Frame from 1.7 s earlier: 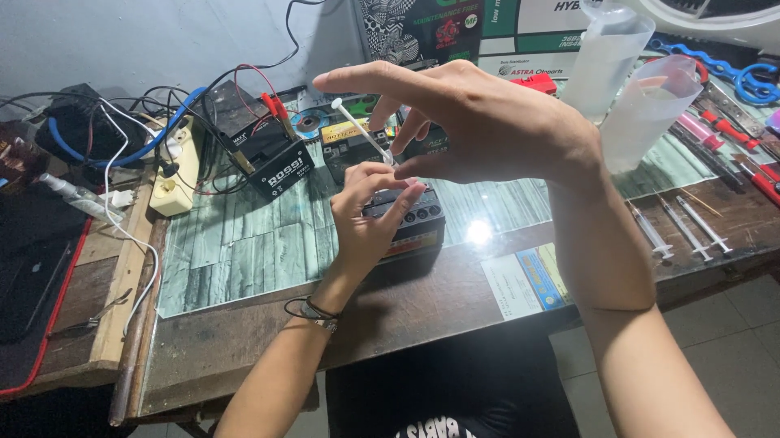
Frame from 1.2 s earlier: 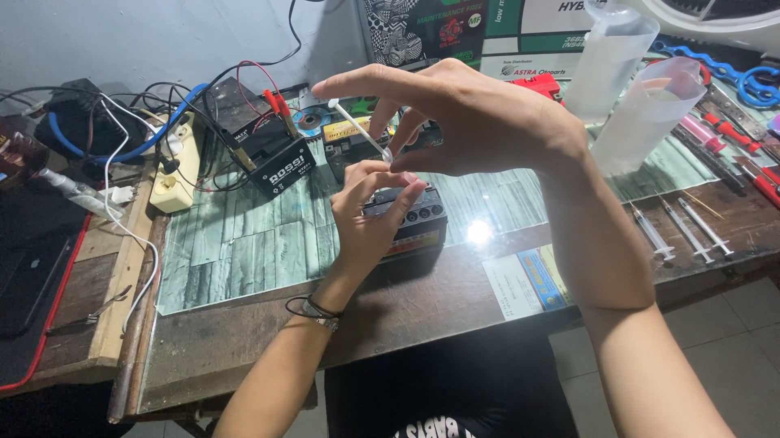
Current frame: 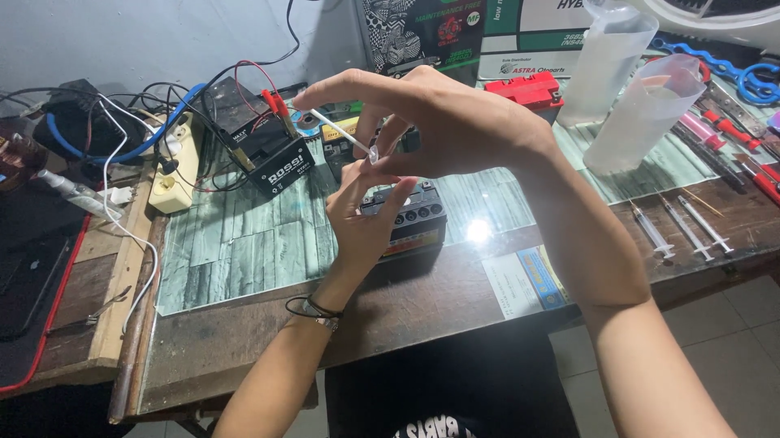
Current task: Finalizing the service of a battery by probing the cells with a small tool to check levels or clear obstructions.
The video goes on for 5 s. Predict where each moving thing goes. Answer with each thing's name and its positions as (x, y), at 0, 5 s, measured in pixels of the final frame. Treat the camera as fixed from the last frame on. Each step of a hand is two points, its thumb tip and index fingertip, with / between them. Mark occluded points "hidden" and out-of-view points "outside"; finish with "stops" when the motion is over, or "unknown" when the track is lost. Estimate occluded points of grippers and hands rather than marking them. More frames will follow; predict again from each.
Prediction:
small clear syringe with white plunger: (368, 152) (486, 85)
right hand: (355, 179)/(299, 108) (471, 65)/(499, 63)

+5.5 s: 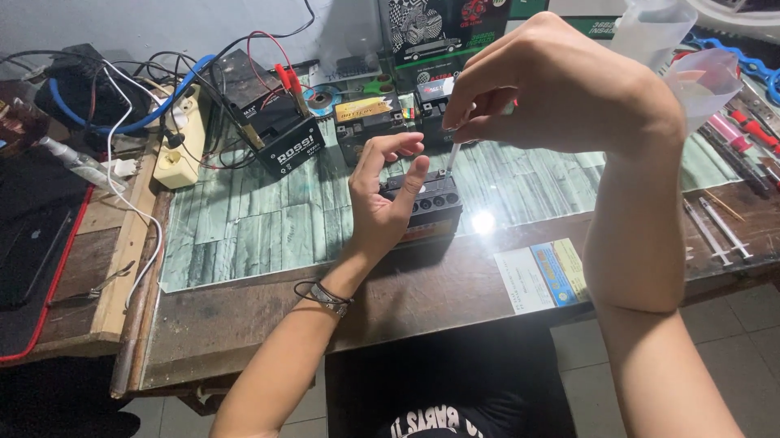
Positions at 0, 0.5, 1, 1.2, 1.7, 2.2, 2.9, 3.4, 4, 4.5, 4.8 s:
small clear syringe with white plunger: (457, 145) (448, 152) (444, 153) (440, 154) (440, 159) (443, 164) stops
left hand: (422, 161)/(421, 141) (442, 172)/(426, 144) (442, 172)/(427, 148) (443, 172)/(426, 150) (448, 182)/(439, 170) (450, 183)/(442, 180) (451, 186)/(442, 186) (450, 187)/(440, 190) (452, 189)/(438, 192) stops
right hand: (465, 121)/(462, 136) (442, 140)/(452, 151) (450, 137)/(453, 154) (444, 139)/(445, 155) (448, 149)/(445, 161) (449, 149)/(451, 154) (456, 144)/(473, 160) (452, 148)/(471, 162) (457, 145)/(469, 161) (453, 145)/(453, 161) (447, 144)/(445, 164)

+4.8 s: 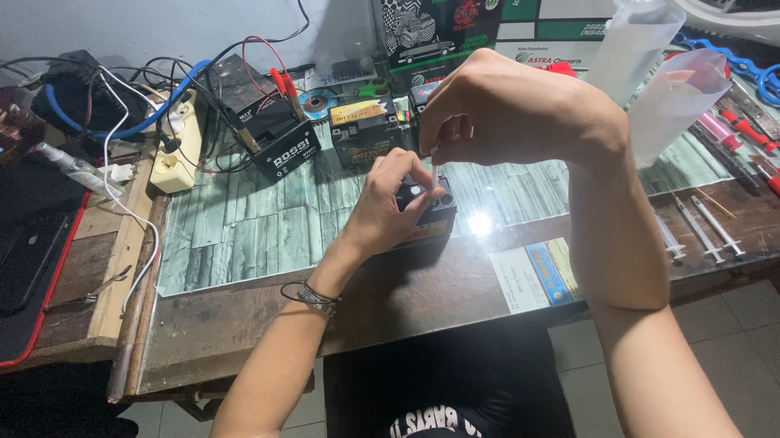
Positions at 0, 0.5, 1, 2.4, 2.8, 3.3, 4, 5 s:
small clear syringe with white plunger: (435, 169) (435, 169) (434, 168) (434, 164) (433, 162) (433, 160) (434, 157) (396, 119)
left hand: (443, 190)/(427, 189) (444, 188)/(425, 189) (443, 191)/(426, 188) (446, 191)/(424, 191) (448, 192)/(426, 192) (446, 192)/(426, 190) (449, 194)/(430, 188) (424, 166)/(412, 164)
right hand: (439, 144)/(438, 164) (437, 139)/(438, 153) (430, 147)/(426, 139) (430, 115)/(414, 89) (426, 107)/(422, 78) (434, 100)/(428, 74) (425, 95)/(434, 79) (405, 144)/(356, 41)

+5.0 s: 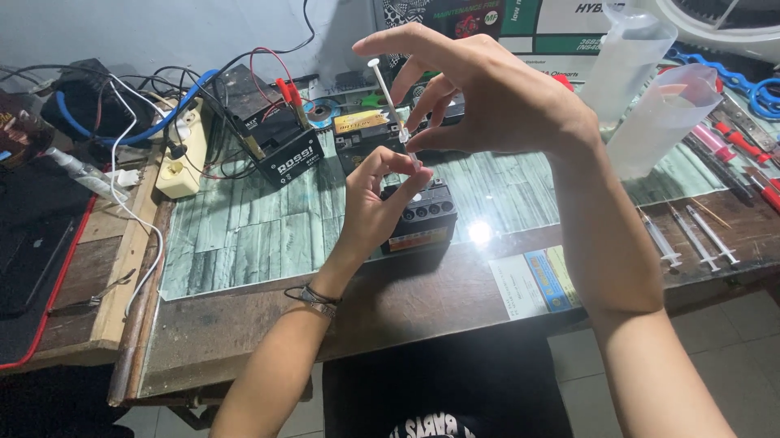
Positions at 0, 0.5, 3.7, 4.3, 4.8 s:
left hand: (426, 175)/(414, 172) (427, 172)/(414, 174) (422, 166)/(420, 146) stops

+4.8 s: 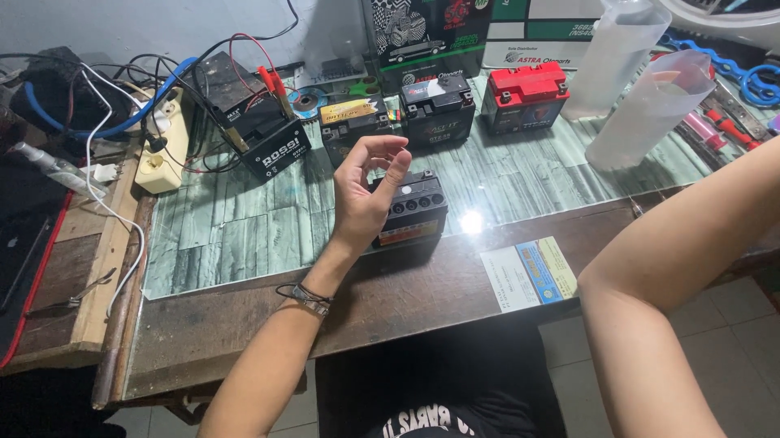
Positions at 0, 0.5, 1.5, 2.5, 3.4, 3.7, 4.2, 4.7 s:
small clear syringe with white plunger: hidden (485, 80) (396, 167) (388, 171) (390, 174) stops
left hand: (406, 155)/(406, 137) (370, 147)/(388, 134) (363, 149)/(388, 143) (371, 156)/(389, 154) (369, 159)/(389, 161) (383, 168)/(392, 169) (399, 193)/(405, 182) (397, 197)/(402, 183)

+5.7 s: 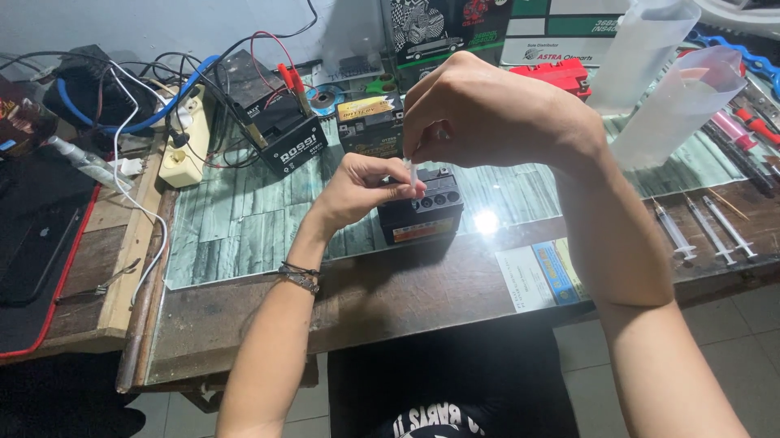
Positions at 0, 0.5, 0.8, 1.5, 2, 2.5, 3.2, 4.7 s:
small clear syringe with white plunger: (412, 172) (414, 171) (413, 171) (413, 170) (412, 166) (411, 163) (411, 161) (411, 150)
right hand: (407, 148)/(418, 161) (414, 148)/(415, 161) (406, 146)/(422, 153) (402, 150)/(405, 139) (407, 138)/(407, 127) (411, 121)/(414, 115) (414, 101)/(408, 100) (392, 98)/(404, 72)

